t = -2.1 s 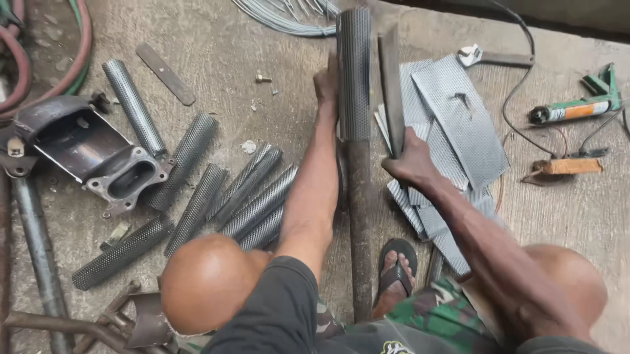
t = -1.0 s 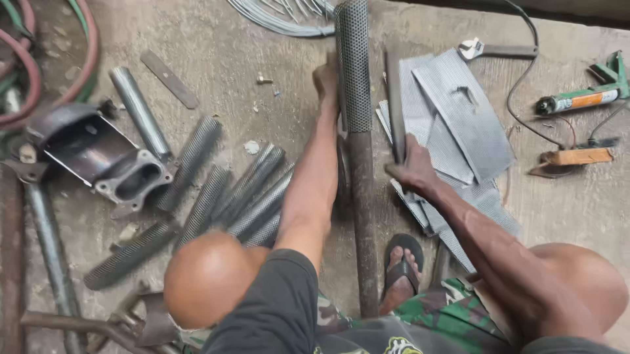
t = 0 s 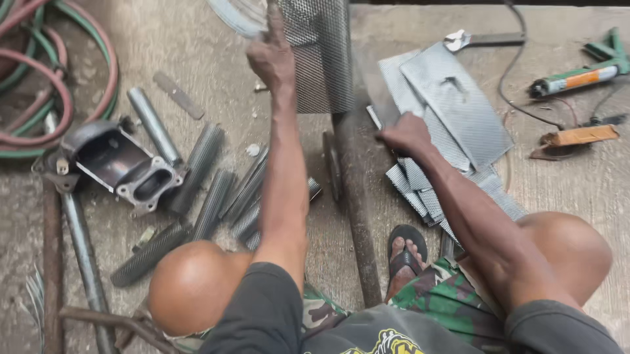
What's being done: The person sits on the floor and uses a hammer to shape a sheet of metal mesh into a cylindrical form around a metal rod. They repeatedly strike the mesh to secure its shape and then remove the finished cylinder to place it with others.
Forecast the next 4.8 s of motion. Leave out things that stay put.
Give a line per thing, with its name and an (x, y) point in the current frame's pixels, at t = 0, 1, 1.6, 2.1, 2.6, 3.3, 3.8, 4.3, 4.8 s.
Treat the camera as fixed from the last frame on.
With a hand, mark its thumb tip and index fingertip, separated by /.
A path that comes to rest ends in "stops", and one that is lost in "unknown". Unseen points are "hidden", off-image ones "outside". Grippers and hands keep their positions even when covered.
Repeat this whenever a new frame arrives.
curved perforated metal mesh sheet: (321, 51) (341, 36) (329, 70) (330, 70) (327, 70) (331, 77) (327, 68) (328, 67) (333, 63)
long flat steel striking bar: (382, 103) (384, 87) (391, 126) (400, 96) (378, 117) (390, 98) (379, 76) (376, 104) (391, 118)
left hand: (273, 15)/(279, 53) (311, 23)/(316, 36) (311, 45)/(311, 76) (308, 44)/(304, 83) (307, 40)/(304, 79) (299, 44)/(305, 41) (309, 43)/(312, 76) (308, 41)/(341, 55) (303, 37)/(306, 56)
right hand: (379, 144)/(399, 141) (369, 99)/(364, 88) (386, 158)/(411, 141) (392, 131)/(411, 122) (389, 145)/(396, 115) (386, 140)/(398, 123) (384, 123)/(395, 105) (400, 154)/(407, 134) (379, 155)/(387, 144)

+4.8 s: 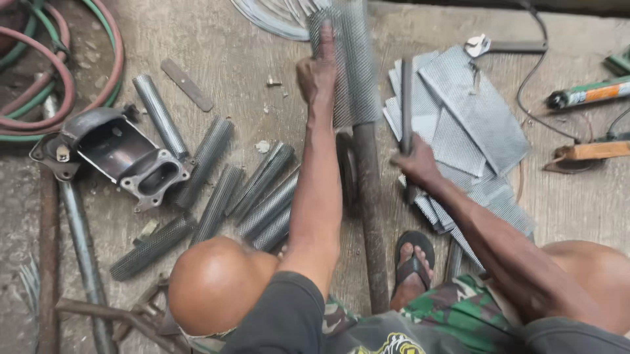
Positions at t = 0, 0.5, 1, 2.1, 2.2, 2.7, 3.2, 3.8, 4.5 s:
long flat steel striking bar: (407, 126) (398, 126) (406, 109) (409, 119) (390, 115) (379, 63) (461, 36) (429, 35) (390, 108)
left hand: (324, 35)/(322, 55) (331, 56)/(326, 18) (331, 41)/(319, 74) (321, 38)/(322, 54) (321, 41)/(318, 34) (317, 39)/(321, 61) (325, 37)/(330, 29) (331, 34)/(346, 39) (325, 22)/(354, 25)
right hand: (391, 164)/(399, 153) (393, 162)/(404, 148) (395, 154)/(407, 141) (406, 130)/(412, 124) (396, 156)/(406, 142) (404, 107)/(409, 87) (426, 91)/(453, 69) (410, 91)/(427, 76) (408, 163)/(423, 145)

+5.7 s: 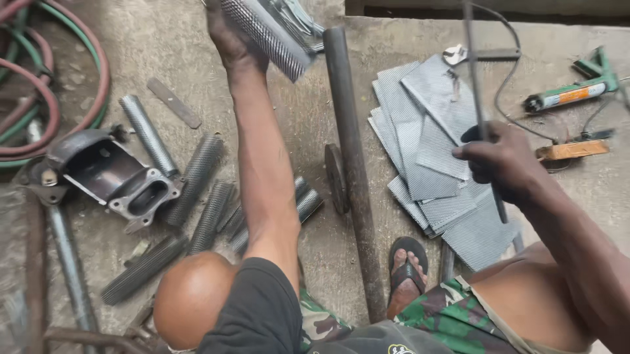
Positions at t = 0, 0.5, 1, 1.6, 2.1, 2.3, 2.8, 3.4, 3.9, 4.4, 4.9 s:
curved perforated metal mesh sheet: hidden (402, 116) (461, 130) (359, 97) (362, 95) (360, 92) (355, 107) (342, 99) (344, 108) (375, 76) (324, 79)
long flat steel striking bar: (478, 103) (512, 87) (517, 84) (524, 67) (445, 64) (537, 68) (468, 73) (383, 105) (460, 65) (491, 61) (475, 64)
right hand: (455, 157)/(473, 152) (463, 111)/(474, 108) (475, 116)/(488, 116) (466, 103)/(498, 91) (424, 135)/(457, 112) (438, 122)/(472, 106) (424, 109)/(440, 104) (408, 156)/(424, 132) (416, 103)/(431, 102) (435, 93)/(436, 96) (400, 134)/(420, 117)

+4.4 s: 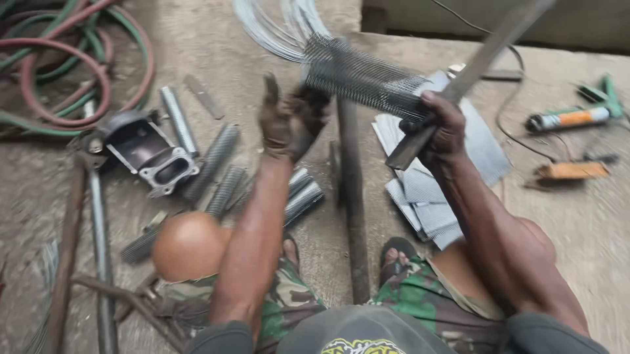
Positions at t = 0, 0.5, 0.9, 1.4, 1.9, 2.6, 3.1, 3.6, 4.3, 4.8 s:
curved perforated metal mesh sheet: (366, 83) (325, 83) (343, 117) (334, 105) (339, 126) (373, 131) (347, 97) (349, 102) (345, 92) (338, 89)
long flat steel striking bar: (471, 77) (449, 76) (468, 84) (378, 83) (375, 100) (432, 96) (441, 91) (394, 109) (415, 103) (419, 102)
left hand: (303, 90)/(324, 84) (337, 92)/(339, 96) (354, 140)/(338, 108) (353, 138)/(326, 115) (352, 139)/(343, 142) (350, 133)/(374, 149) (349, 144)/(339, 130) (359, 150)/(335, 134) (368, 125)/(354, 130) (371, 131)/(354, 144)
right hand: (422, 102)/(424, 105) (386, 133)/(404, 120) (403, 130)/(432, 104) (383, 137)/(410, 118) (387, 152)/(413, 130) (415, 103)/(413, 105) (407, 103)/(437, 101) (398, 154)/(420, 133) (387, 148)/(412, 138) (393, 114)/(397, 115)

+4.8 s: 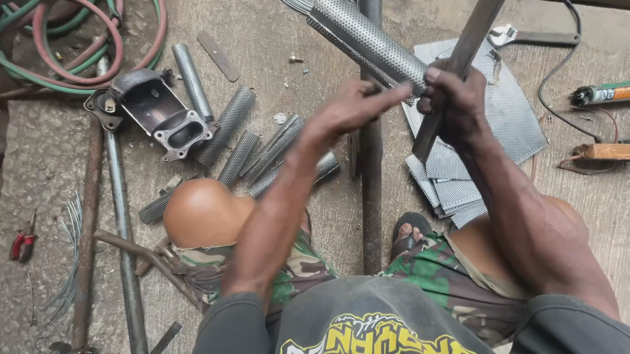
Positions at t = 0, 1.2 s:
curved perforated metal mesh sheet: (368, 45) (355, 69)
left hand: (402, 95)/(381, 110) (346, 94)/(336, 84)
right hand: (428, 77)/(432, 79) (424, 102)/(458, 82)

